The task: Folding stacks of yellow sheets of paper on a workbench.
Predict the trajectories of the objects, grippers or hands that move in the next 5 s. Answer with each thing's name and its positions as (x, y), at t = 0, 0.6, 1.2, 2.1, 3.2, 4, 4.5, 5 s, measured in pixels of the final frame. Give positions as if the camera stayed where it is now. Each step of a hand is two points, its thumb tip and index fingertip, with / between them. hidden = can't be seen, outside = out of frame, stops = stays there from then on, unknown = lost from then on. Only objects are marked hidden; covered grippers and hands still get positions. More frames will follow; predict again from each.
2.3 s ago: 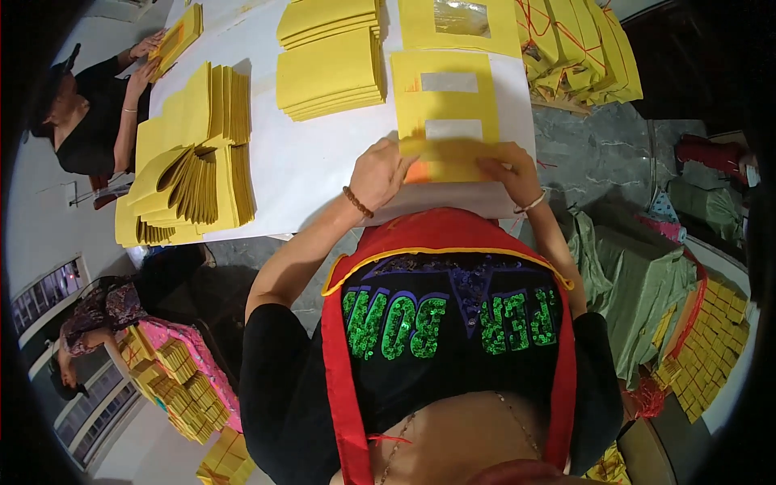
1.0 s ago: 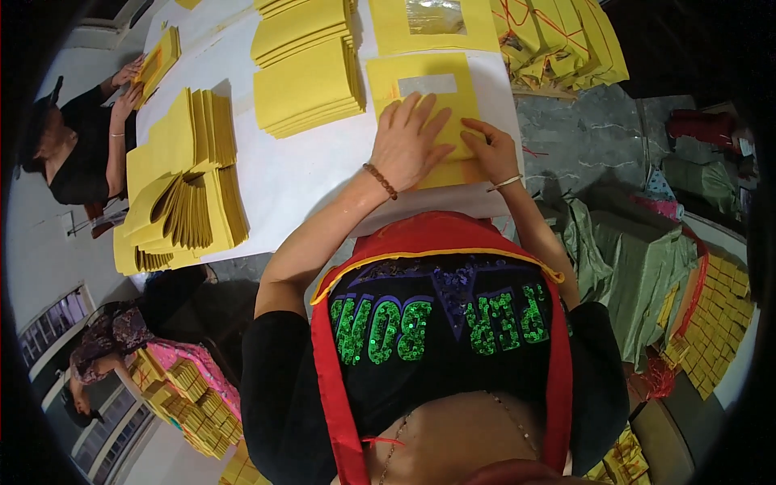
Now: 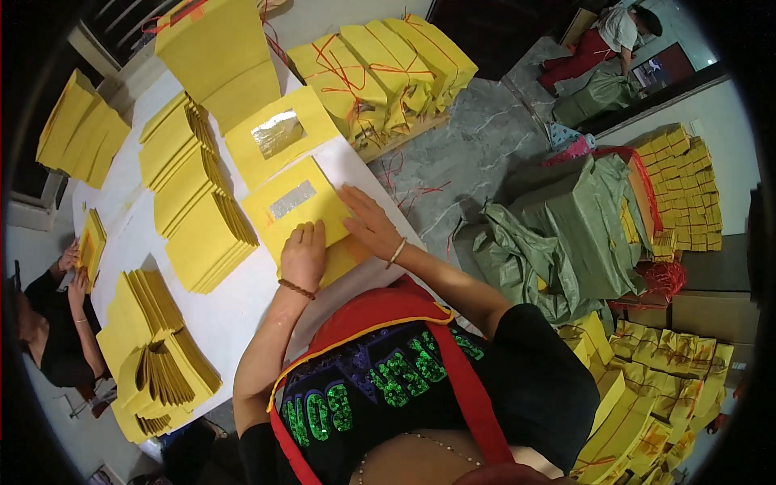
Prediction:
yellow foil-patterned paper bundle: (308, 228) (177, 248) (198, 248) stops
yellow foil-patterned paper bundle: hidden (322, 227) (322, 227) (322, 227) (334, 239) (331, 234) (341, 248) (320, 228)
left hand: (319, 243)/(319, 217) (188, 265)/(183, 237) (218, 253)/(221, 227) (238, 265)/(228, 228) (301, 273)/(301, 274) (297, 276)/(294, 264) (296, 286)/(305, 267) (296, 263)/(291, 259)
right hand: (345, 224)/(340, 193) (371, 197)/(359, 190) (360, 211)/(353, 198) (360, 212)/(354, 196) (352, 201)/(343, 210) (354, 224)/(345, 212) (366, 235)/(354, 229) (345, 225)/(341, 200)

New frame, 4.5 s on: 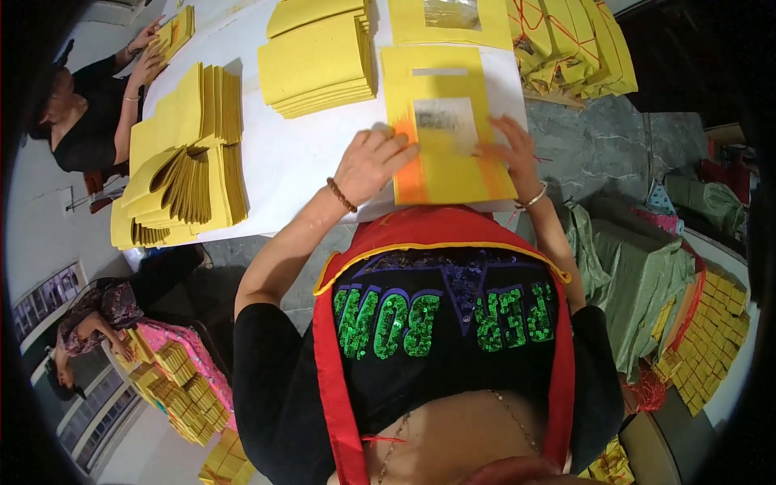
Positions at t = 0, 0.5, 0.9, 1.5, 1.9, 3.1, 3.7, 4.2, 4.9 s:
yellow foil-patterned paper bundle: (451, 150) (438, 119) (433, 118) (430, 116) (430, 118) (381, 61) (317, 68) stops
left hand: (391, 158)/(415, 145) (399, 137)/(395, 131) (396, 134)/(376, 105) (395, 129)/(383, 102) (452, 138)/(447, 104) (355, 76)/(379, 43) (307, 91)/(326, 63) (322, 109)/(331, 68) (293, 75)/(264, 62)
right hand: (488, 154)/(482, 141) (471, 132)/(479, 107) (466, 120)/(470, 106) (464, 113)/(467, 102) (464, 116)/(470, 99) (513, 115)/(509, 103) (488, 121)/(484, 111) (384, 94)/(373, 80) (360, 101)/(356, 89)

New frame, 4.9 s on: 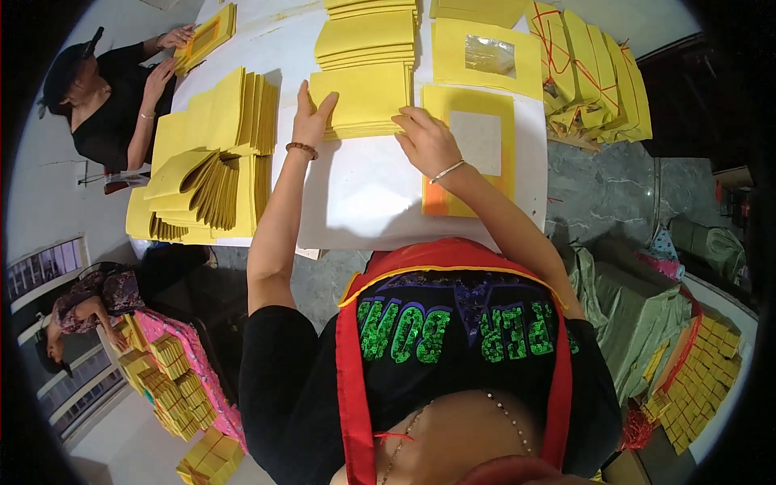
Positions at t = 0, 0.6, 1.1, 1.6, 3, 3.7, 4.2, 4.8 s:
yellow foil-patterned paper bundle: (469, 162) (469, 162) (469, 162) (469, 162) (473, 182) (475, 180) (475, 193) (469, 154)
left hand: (336, 96)/(308, 77) (346, 104)/(348, 91) (337, 90)/(338, 80) (439, 215)/(451, 192) (438, 176)/(437, 178) (430, 198)/(441, 156) (417, 194)/(445, 181) (431, 161)/(424, 171)
right hand: (400, 134)/(397, 121) (400, 136)/(396, 121) (499, 166)/(501, 146) (508, 167)/(506, 152) (518, 158)/(504, 153) (501, 182)/(501, 169) (504, 197)/(499, 181) (492, 171)/(503, 152)

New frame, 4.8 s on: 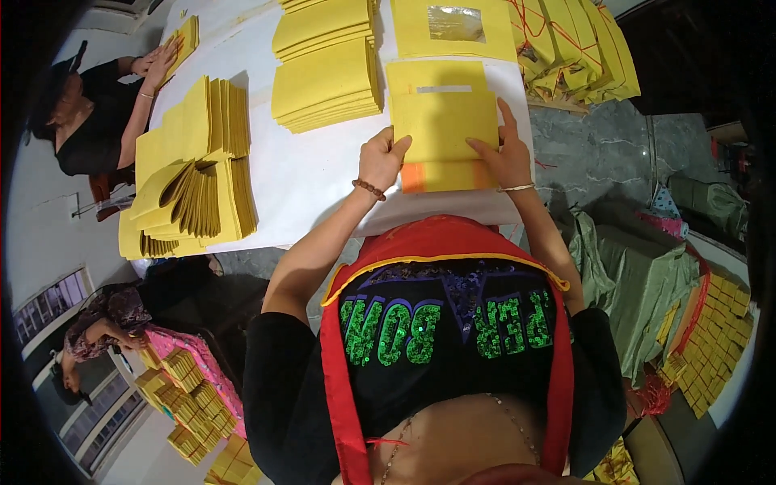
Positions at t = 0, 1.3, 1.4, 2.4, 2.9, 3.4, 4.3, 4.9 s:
yellow foil-patterned paper bundle: (445, 126) (439, 125) (440, 125) (441, 127) (462, 124) (305, 45) (328, 79) (330, 90)
left hand: (407, 138)/(402, 150) (396, 135)/(393, 138) (398, 140)/(393, 138) (457, 162)/(454, 121) (430, 126)/(454, 103) (275, 78)/(286, 42) (280, 86)/(281, 80) (297, 92)/(306, 99)
right hand: (472, 141)/(482, 120) (468, 127)/(474, 116) (468, 127)/(475, 116) (459, 132)/(464, 104) (504, 100)/(499, 84) (402, 94)/(397, 84) (358, 74)/(370, 61) (363, 80)/(371, 63)

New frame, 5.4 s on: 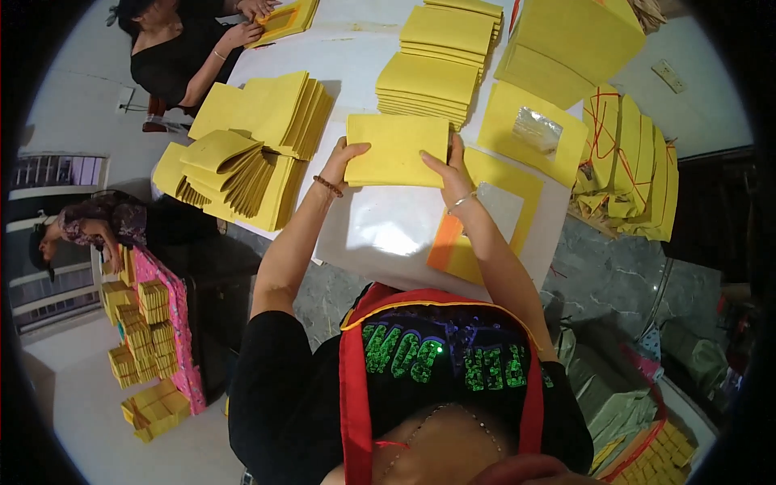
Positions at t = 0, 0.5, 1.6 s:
stack of folded yellow paper: (396, 150) (393, 161) (415, 175)
left hand: (368, 143)/(374, 139) (363, 189)/(363, 139) (363, 172)/(366, 142)
right hand: (428, 152)/(448, 127) (407, 191)/(435, 139) (470, 176)/(426, 162)

